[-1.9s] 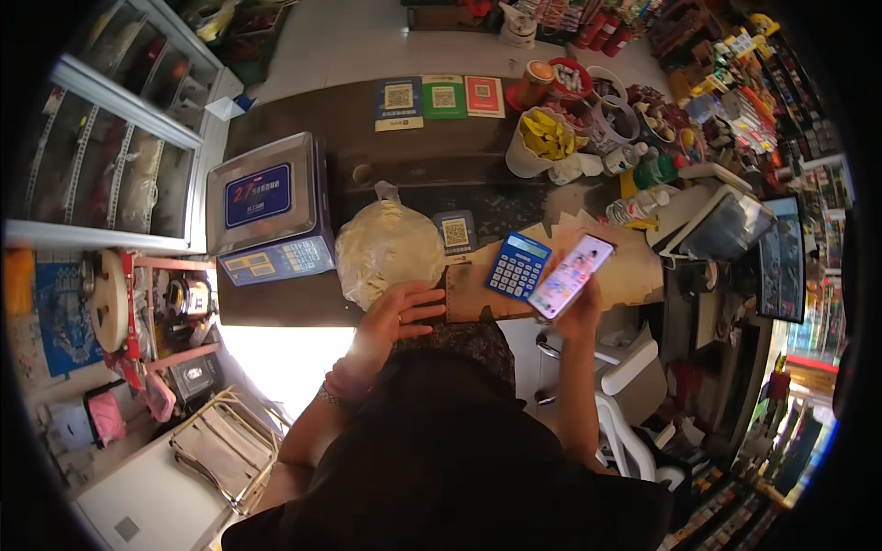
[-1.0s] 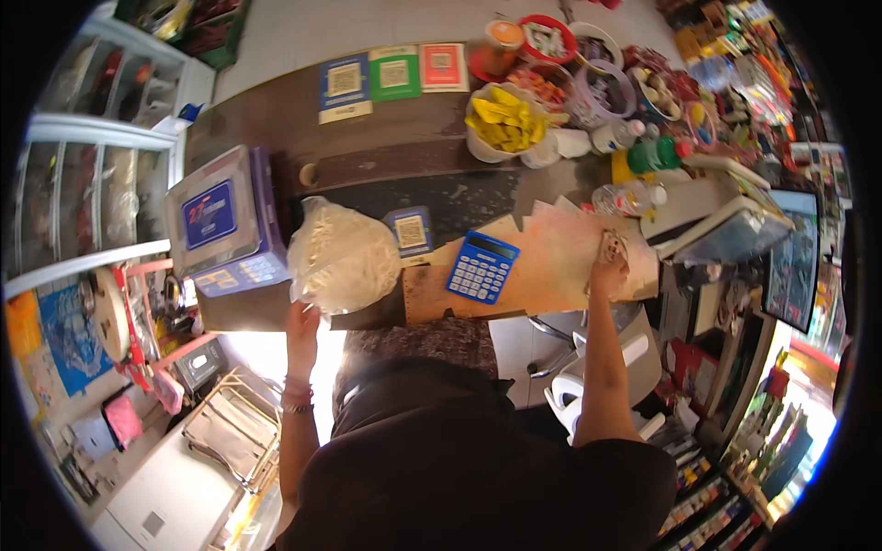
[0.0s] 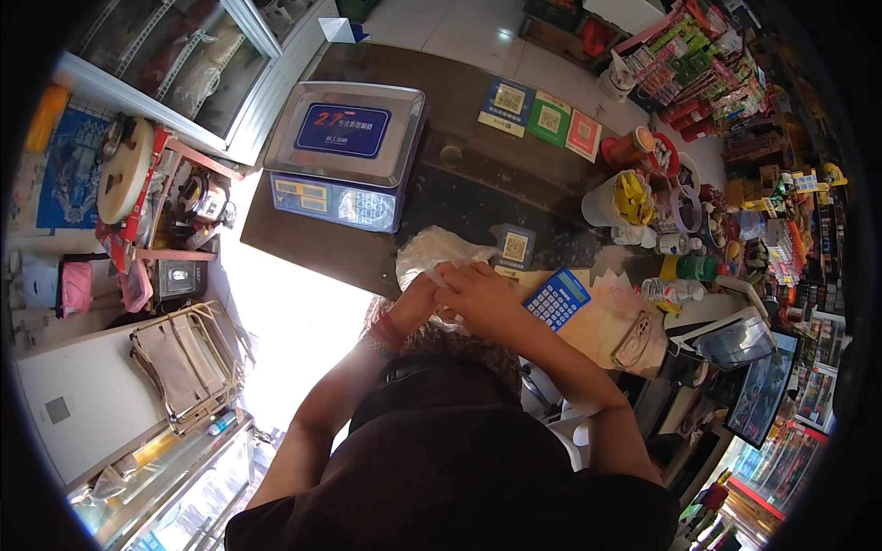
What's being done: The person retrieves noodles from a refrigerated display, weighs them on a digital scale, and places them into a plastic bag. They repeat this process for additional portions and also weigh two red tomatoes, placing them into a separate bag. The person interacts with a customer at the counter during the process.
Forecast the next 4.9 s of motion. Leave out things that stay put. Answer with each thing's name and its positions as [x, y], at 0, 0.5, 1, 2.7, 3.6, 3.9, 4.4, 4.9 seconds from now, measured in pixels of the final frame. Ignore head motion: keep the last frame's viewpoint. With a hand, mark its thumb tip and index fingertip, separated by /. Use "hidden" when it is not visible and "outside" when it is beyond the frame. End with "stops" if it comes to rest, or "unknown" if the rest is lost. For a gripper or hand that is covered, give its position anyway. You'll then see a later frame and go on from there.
clear plastic bag of noodles: [438, 266] [458, 279] [456, 280] [290, 196] [342, 151] [247, 87] outside outside
glass refrigerator door: [287, 14] [287, 14] [287, 14] [287, 14] [287, 14] [287, 14] outside outside
left hand: [455, 283]/[470, 275] [470, 291]/[478, 282] [406, 264]/[400, 266] [148, 310]/[147, 296] [140, 154]/[147, 149] [168, 73]/[175, 70] outside outside
right hand: [453, 303]/[440, 297] [497, 272]/[484, 268] [530, 285]/[519, 291] [313, 181]/[323, 164] [375, 121]/[392, 128] [286, 57]/[286, 78] outside outside

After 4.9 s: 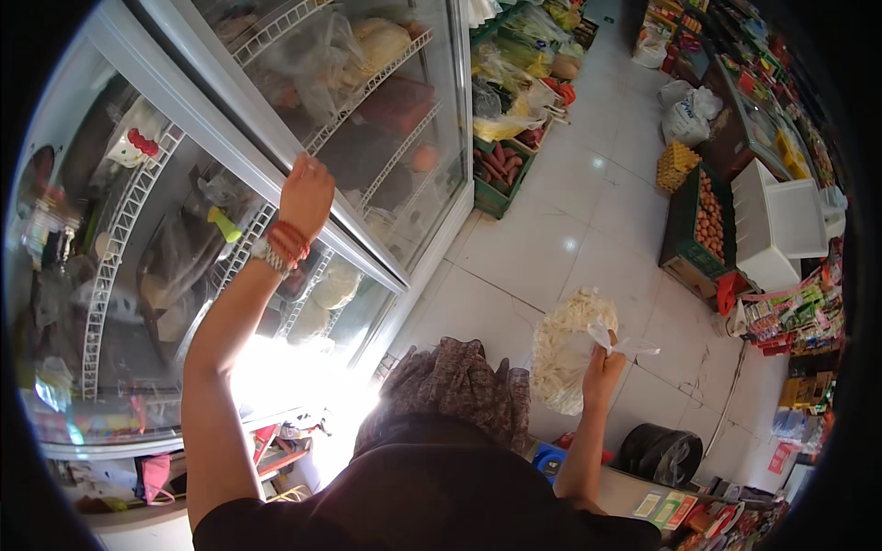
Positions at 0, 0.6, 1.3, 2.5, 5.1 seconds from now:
clear plastic bag of noodles: [572, 351] [573, 357] [428, 204] [380, 177] hidden
glass refrigerator door: [365, 117] [549, 102] [597, 119] [336, 117] hidden
left hand: [327, 190]/[321, 185] [566, 220]/[559, 221] [638, 230]/[663, 210] [318, 215]/[317, 195] outside
right hand: [599, 338]/[594, 352] [597, 353]/[591, 360] [436, 219]/[440, 228] [564, 330]/[561, 332] [668, 59]/[666, 61]

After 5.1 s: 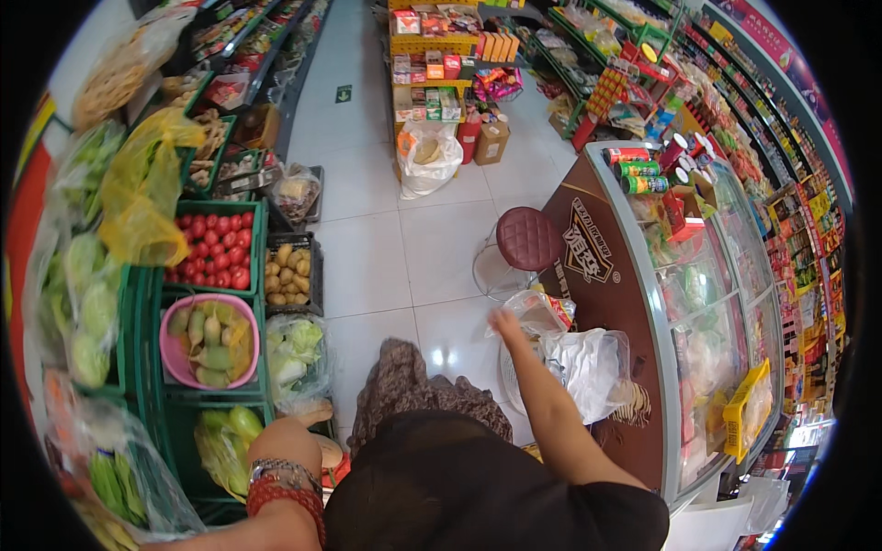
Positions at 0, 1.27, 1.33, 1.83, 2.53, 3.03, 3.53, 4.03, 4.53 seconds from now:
right hand: [490, 315]/[488, 323] [559, 72]/[555, 73] [563, 72]/[560, 73] [589, 110]/[587, 108] [526, 18]/[522, 17] outside outside outside outside

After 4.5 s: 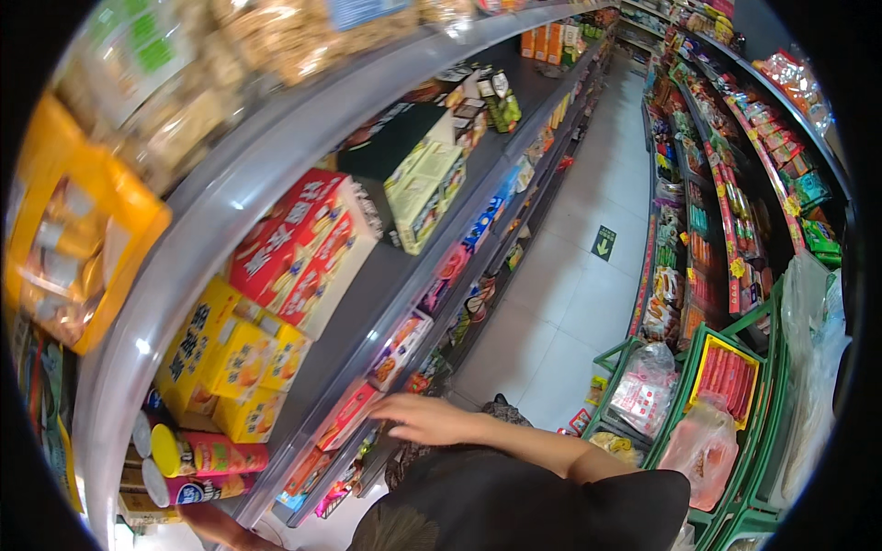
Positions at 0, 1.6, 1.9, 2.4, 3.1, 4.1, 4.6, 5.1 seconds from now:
gray cleaning cloth: hidden [538, 76] [491, 73] [479, 64] hidden [421, 289] [289, 451] outside
left hand: [183, 508]/[174, 494] [553, 113]/[543, 111] [579, 112]/[567, 111] [605, 154]/[595, 156] [640, 240]/[629, 247] [538, 413]/[526, 419] outside outside
right hand: [394, 433]/[374, 414] [536, 77]/[533, 77] [490, 71]/[486, 70] [478, 65]/[471, 55] [505, 81]/[501, 76] [417, 275]/[405, 266] [296, 445]/[289, 458] [250, 549]/outside

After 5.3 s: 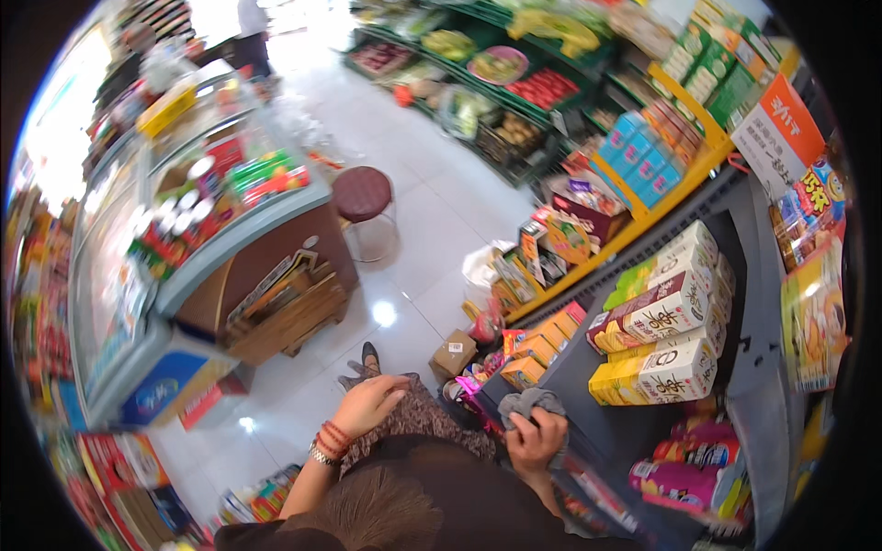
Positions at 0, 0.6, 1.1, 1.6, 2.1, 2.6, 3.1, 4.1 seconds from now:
gray cleaning cloth: [532, 413] [589, 430] hidden hidden hidden hidden hidden hidden
left hand: [401, 396]/[404, 381] [407, 233]/[416, 228] [337, 195]/[332, 198] [381, 222]/[375, 233] [347, 71]/[347, 75] [357, 109]/[361, 110] [301, 41]/[301, 44] [272, 48]/[273, 48]
right hand: [518, 423]/[515, 416] [625, 462]/[648, 464] [537, 92]/[538, 88] [420, 70]/[417, 69] [471, 132]/[470, 131] [368, 31]/[366, 33] [370, 34]/[369, 36] [323, 13]/[323, 15]

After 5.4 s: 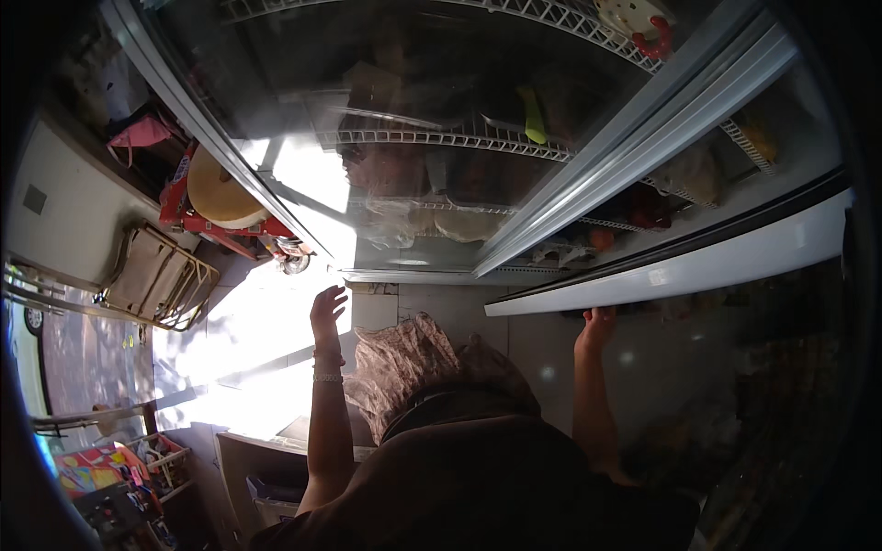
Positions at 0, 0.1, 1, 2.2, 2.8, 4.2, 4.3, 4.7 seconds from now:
clear plastic bag of noodles: hidden hidden [522, 226] [571, 424] outside [314, 548] stops
glass refrigerator door: [675, 262] [685, 286] [702, 329] [702, 329] [702, 329] [713, 315] [712, 323] [708, 351]
left hand: [331, 294]/[336, 286] [352, 275]/[363, 270] [389, 249]/[388, 242] [550, 306]/[553, 313] [553, 423]/[557, 427] [701, 383]/[705, 376] [694, 390]/[697, 384] [641, 405]/[649, 402]
right hand: [600, 299]/[598, 295] [602, 336]/[596, 332] [511, 242]/[516, 239] [575, 474]/[556, 457] outside [411, 522]/[390, 520] [410, 518]/[389, 515] [316, 437]/[310, 437]

